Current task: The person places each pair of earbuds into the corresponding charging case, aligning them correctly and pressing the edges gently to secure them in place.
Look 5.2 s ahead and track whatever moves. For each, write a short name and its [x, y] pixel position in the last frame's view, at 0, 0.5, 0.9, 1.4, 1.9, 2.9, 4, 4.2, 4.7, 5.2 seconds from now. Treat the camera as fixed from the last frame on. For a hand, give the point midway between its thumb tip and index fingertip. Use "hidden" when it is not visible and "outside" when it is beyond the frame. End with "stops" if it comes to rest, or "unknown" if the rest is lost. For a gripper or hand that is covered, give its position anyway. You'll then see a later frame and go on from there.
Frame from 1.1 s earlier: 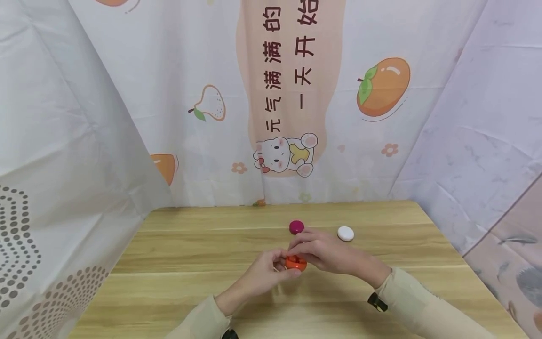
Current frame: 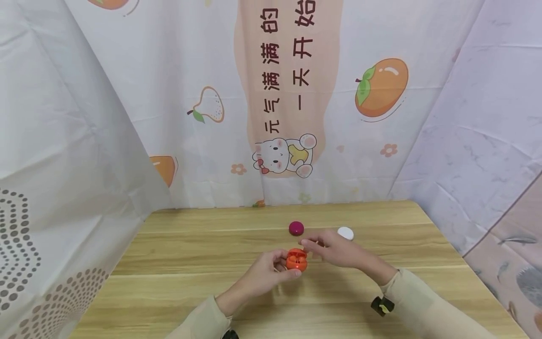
orange earbud charging case: [296, 261] [297, 261] [296, 261] [295, 261] [296, 261] [300, 255] [313, 239] stops
left hand: [297, 271] [298, 273] [298, 272] [297, 272] [297, 272] [300, 261] unknown
right hand: [299, 249] [299, 254] [297, 257] [296, 258] [296, 258] [302, 258] [314, 242] stops

